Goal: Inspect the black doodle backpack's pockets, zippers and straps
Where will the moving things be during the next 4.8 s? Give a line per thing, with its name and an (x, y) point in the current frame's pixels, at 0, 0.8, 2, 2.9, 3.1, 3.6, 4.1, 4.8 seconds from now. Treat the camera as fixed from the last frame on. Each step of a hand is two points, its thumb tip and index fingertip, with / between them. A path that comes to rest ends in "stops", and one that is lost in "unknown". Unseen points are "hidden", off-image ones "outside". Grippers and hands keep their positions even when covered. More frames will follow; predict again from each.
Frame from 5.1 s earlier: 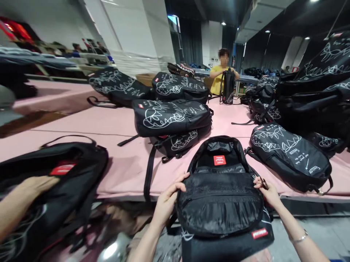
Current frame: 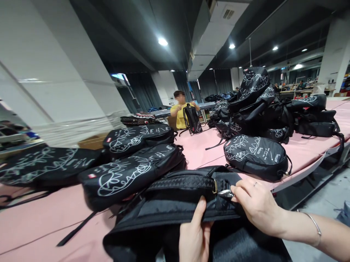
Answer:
black doodle backpack: (186, 218) (186, 218) (188, 230) (189, 235) (188, 235) (182, 239) (184, 241) (185, 233)
thread snips with red ribbon: (226, 194) (233, 195) (219, 205) (194, 195) (189, 198) (189, 198) (186, 202) (232, 184)
left hand: (204, 200)/(198, 191) (205, 199)/(199, 191) (228, 213)/(224, 201) (187, 233)/(197, 222) (186, 235)/(195, 224) (184, 239)/(188, 227) (184, 238)/(188, 226) (175, 226)/(181, 226)
right hand: (235, 194)/(232, 191) (236, 195)/(233, 193) (213, 215)/(222, 214) (195, 192)/(199, 195) (196, 192)/(199, 192) (194, 193)/(197, 194) (193, 196)/(196, 196) (231, 187)/(226, 191)

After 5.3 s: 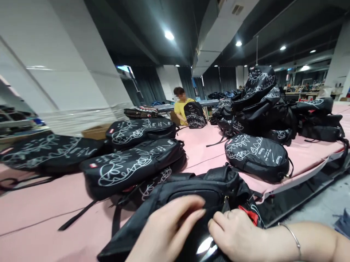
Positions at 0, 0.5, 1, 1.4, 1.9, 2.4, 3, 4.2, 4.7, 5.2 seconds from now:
black doodle backpack: (191, 211) (192, 226) (195, 225) (195, 231) (198, 234) (199, 231) (205, 228) (216, 221) (213, 224) (208, 226)
thread snips with red ribbon: (207, 247) (218, 253) (220, 240) (218, 252) (221, 202) (225, 235) (222, 255) hidden hidden (244, 191)
right hand: (221, 233)/(217, 235) (231, 231)/(219, 233) (232, 221)/(225, 227) (231, 232)/(221, 235) (226, 197)/(210, 196) (222, 214)/(220, 217) (218, 225)/(226, 235) unknown

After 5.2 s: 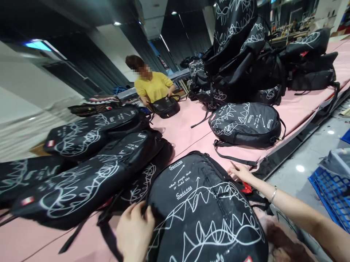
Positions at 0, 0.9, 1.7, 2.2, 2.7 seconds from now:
black doodle backpack: (202, 215) (185, 205) (211, 212) (194, 229) (190, 237)
thread snips with red ribbon: (235, 167) (227, 180) (236, 159) outside outside
left hand: (151, 204)/(149, 202) (200, 153)/(197, 153) (160, 244)/(168, 242) (168, 232)/(164, 232) (154, 236)/(162, 229)
right hand: (228, 168)/(228, 171) (220, 183)/(225, 187) (231, 162)/(235, 165) outside outside

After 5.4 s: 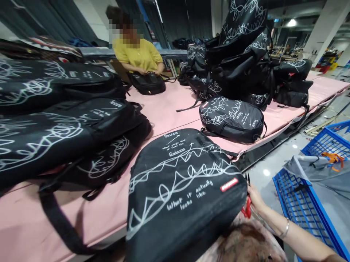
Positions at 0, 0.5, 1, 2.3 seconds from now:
black doodle backpack: (183, 193) (180, 169) (168, 172) (177, 177)
thread snips with red ribbon: (248, 180) (245, 160) (202, 150) (162, 234)
right hand: (241, 183)/(238, 185) (234, 162)/(234, 162) (189, 160)/(184, 133) (176, 225)/(167, 228)

